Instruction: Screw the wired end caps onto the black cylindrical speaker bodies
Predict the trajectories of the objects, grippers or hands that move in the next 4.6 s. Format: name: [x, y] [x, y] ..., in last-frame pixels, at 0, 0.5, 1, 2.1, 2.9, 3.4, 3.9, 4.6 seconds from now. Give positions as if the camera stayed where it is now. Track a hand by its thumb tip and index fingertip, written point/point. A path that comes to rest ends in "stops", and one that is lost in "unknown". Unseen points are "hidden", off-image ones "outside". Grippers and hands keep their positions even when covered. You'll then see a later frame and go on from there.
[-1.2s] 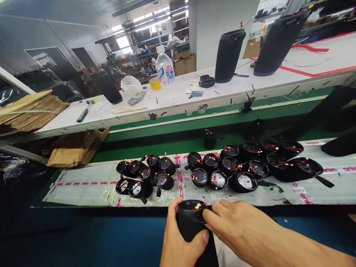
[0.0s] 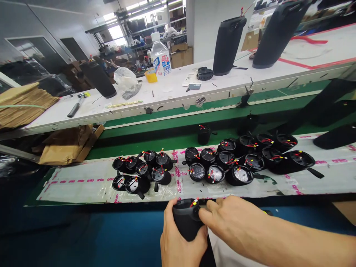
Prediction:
yellow and black utility knife: [259, 215] [257, 213] [256, 212] hidden [241, 210] [244, 213] stops
left hand: [198, 221]/[177, 200] [198, 226]/[178, 198] [200, 219]/[178, 199] [197, 222]/[179, 198] [194, 220]/[176, 199] [194, 218]/[175, 200] [192, 217]/[171, 202] [190, 217]/[170, 203]
right hand: [222, 223]/[214, 227] [222, 219]/[214, 225] [227, 225]/[216, 227] [215, 222]/[214, 229] [219, 221]/[207, 218] [218, 221]/[205, 214] [219, 228]/[205, 219] [215, 223]/[204, 223]

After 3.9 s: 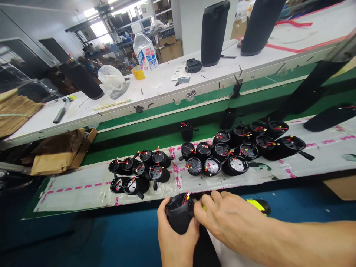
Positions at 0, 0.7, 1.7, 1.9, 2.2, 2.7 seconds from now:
yellow and black utility knife: [242, 205] [240, 204] [222, 230] [213, 219] [211, 223] hidden
left hand: [190, 212]/[170, 199] [189, 212]/[169, 201] [161, 211]/[173, 194] [162, 209]/[165, 197] [183, 219]/[170, 195] [188, 223]/[172, 197]
right hand: [218, 219]/[204, 213] [214, 215]/[204, 217] [197, 223]/[199, 216] [197, 231]/[201, 216] [211, 234]/[206, 233] [214, 216]/[208, 224]

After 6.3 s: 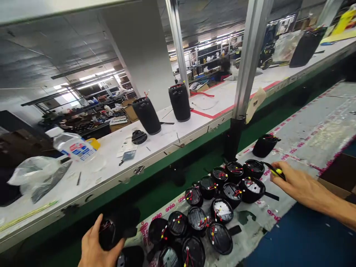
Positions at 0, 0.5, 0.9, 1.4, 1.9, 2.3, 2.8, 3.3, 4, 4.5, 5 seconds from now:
black cylindrical speaker body with wires: [117, 226] outside outside outside outside outside outside outside outside outside outside
yellow and black utility knife: [279, 174] outside outside outside outside outside outside outside outside outside outside
left hand: [118, 229]/[99, 215] outside outside outside outside outside outside outside outside outside outside
right hand: [267, 170]/[267, 170] outside unknown

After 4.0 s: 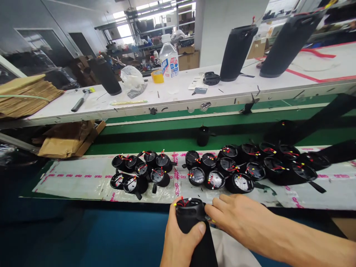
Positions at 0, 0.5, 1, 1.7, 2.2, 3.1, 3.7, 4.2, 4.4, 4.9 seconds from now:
yellow and black utility knife: [212, 221] [214, 223] [215, 227] [223, 217] [215, 222] [211, 222] [215, 223] [214, 226] [213, 221] [212, 215]
left hand: [202, 221]/[184, 198] [201, 226]/[185, 199] [201, 229]/[186, 201] [190, 219]/[192, 202] [200, 227]/[181, 195] [199, 225]/[183, 198] [201, 225]/[182, 197] [199, 229]/[180, 199] [198, 228]/[180, 201] [198, 224]/[182, 196]
right hand: [225, 218]/[218, 224] [213, 220]/[215, 226] [223, 221]/[220, 228] [216, 214]/[215, 219] [211, 217]/[216, 223] [218, 218]/[218, 225] [214, 219]/[215, 223] [218, 221]/[215, 226] [217, 219]/[218, 225] [207, 213]/[210, 215]

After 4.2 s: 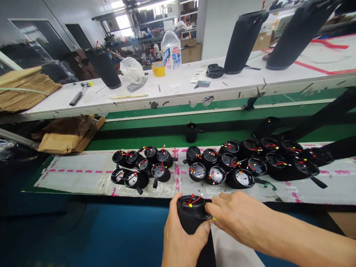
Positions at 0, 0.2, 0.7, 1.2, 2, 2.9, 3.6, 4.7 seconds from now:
black cylindrical speaker body with wires: [196, 230] [196, 230] [196, 228] [197, 229] [196, 231] [196, 235] [196, 234] [189, 233]
yellow and black utility knife: [215, 219] [214, 215] [213, 209] [213, 211] [212, 214] [214, 216] [210, 218] [204, 219]
left hand: [200, 221]/[181, 193] [198, 221]/[180, 195] [199, 217]/[182, 190] [201, 218]/[184, 191] [198, 215]/[181, 193] [201, 221]/[184, 196] [199, 220]/[182, 195] [190, 220]/[176, 194]
right hand: [218, 214]/[216, 219] [217, 212]/[218, 218] [208, 207]/[211, 208] [211, 208]/[215, 213] [213, 213]/[216, 218] [212, 215]/[215, 219] [214, 213]/[217, 220] [203, 216]/[205, 219]

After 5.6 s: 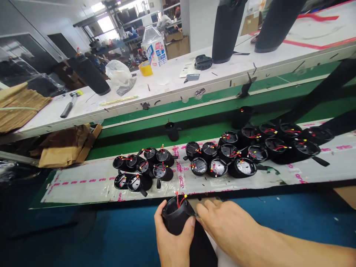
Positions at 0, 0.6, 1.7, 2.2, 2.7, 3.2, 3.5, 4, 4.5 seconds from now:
black cylindrical speaker body with wires: [188, 233] [186, 231] [188, 226] [188, 228] [189, 230] [184, 209] [186, 180] [183, 169] [183, 172]
yellow and black utility knife: [199, 217] [199, 223] [199, 214] [231, 198] [231, 197] [215, 206] [219, 207] [246, 131] [273, 54]
left hand: [185, 214]/[165, 203] [179, 210]/[166, 201] [185, 214]/[171, 192] [186, 216]/[170, 196] [187, 216]/[173, 198] [187, 200]/[171, 185] [189, 181]/[179, 169] [186, 171]/[176, 160] [171, 158]/[165, 152]
right hand: [216, 219]/[204, 221] [196, 216]/[195, 220] [201, 212]/[202, 212] [205, 213]/[202, 214] [205, 212]/[201, 215] [210, 208]/[209, 213] [214, 207]/[212, 212] unknown

